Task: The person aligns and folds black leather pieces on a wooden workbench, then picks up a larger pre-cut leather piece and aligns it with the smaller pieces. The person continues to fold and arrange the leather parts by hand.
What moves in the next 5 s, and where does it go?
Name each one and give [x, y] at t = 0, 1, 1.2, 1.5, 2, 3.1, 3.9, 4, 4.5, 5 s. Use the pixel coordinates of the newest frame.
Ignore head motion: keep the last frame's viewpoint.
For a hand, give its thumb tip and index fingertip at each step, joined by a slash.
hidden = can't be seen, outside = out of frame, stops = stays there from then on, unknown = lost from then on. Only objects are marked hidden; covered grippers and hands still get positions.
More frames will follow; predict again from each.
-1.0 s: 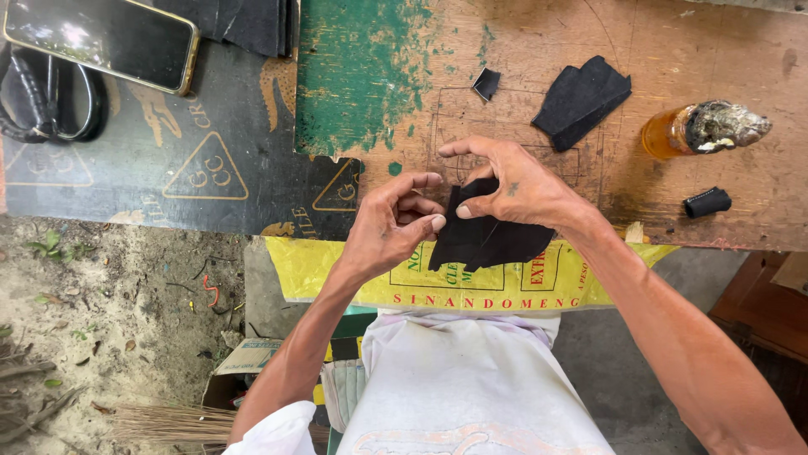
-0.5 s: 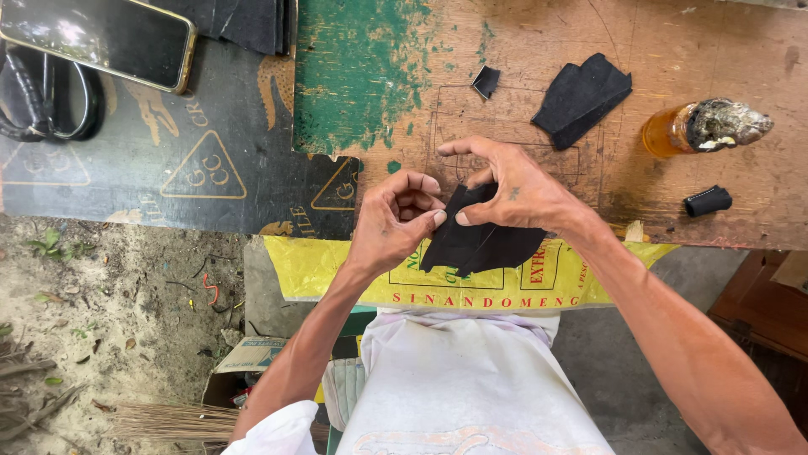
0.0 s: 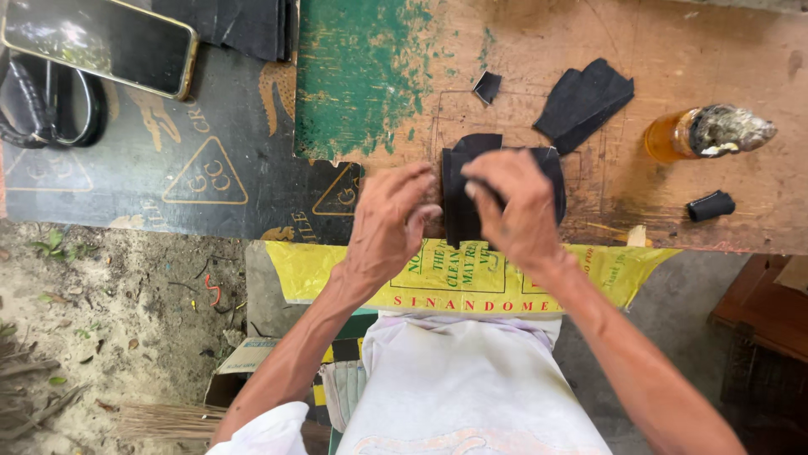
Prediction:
large black leather panel: [502, 187] [523, 169] stops
smaller tapered black leather piece: [583, 105] [583, 105] [583, 105] [583, 105] [583, 105] [480, 212] [428, 182] [430, 180] [432, 180] [400, 180]
left hand: [430, 210]/[432, 177] [438, 215]/[438, 184] [439, 214]/[445, 189] [433, 207]/[444, 183] [440, 213]/[444, 186] [430, 202]/[409, 158] [431, 197]/[424, 157] [430, 196]/[425, 154] [442, 204]/[433, 162] [439, 210]/[414, 172]
right hand: [471, 184]/[469, 163] [480, 205]/[472, 184] [467, 226]/[457, 201] [462, 223]/[457, 192] [520, 165]/[515, 135] [482, 257]/[477, 243] [524, 237]/[520, 216] [520, 241]/[516, 219] [500, 261]/[482, 231] [497, 271]/[486, 241]

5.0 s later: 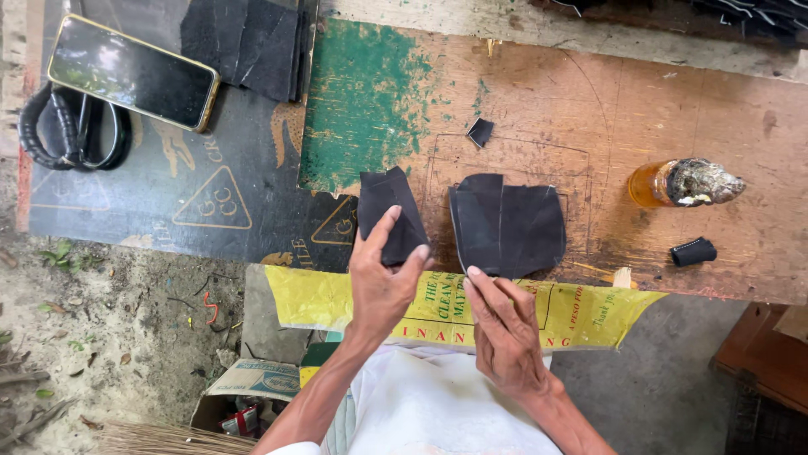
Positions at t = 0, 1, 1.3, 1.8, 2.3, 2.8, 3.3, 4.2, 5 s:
large black leather panel: [508, 226] [551, 243] [542, 237] [540, 238] [541, 237] [548, 238] [543, 239] [530, 240] [526, 240]
smaller tapered black leather piece: [391, 216] [441, 214] [452, 215] [453, 218] [453, 216] [451, 218] [445, 222] stops
left hand: [424, 248]/[402, 211] [454, 264]/[449, 208] [459, 263]/[459, 206] [459, 267]/[460, 210] [459, 265]/[461, 207] [460, 266]/[459, 208] [466, 268]/[449, 208] [464, 262]/[459, 216] [461, 257]/[455, 216]
right hand: [477, 310]/[467, 281] [504, 275]/[517, 254] [498, 274]/[507, 255] [495, 274]/[502, 259] [495, 273]/[507, 255] [494, 271]/[502, 263] [489, 271]/[500, 263] [487, 271]/[499, 254] [480, 271]/[497, 251]

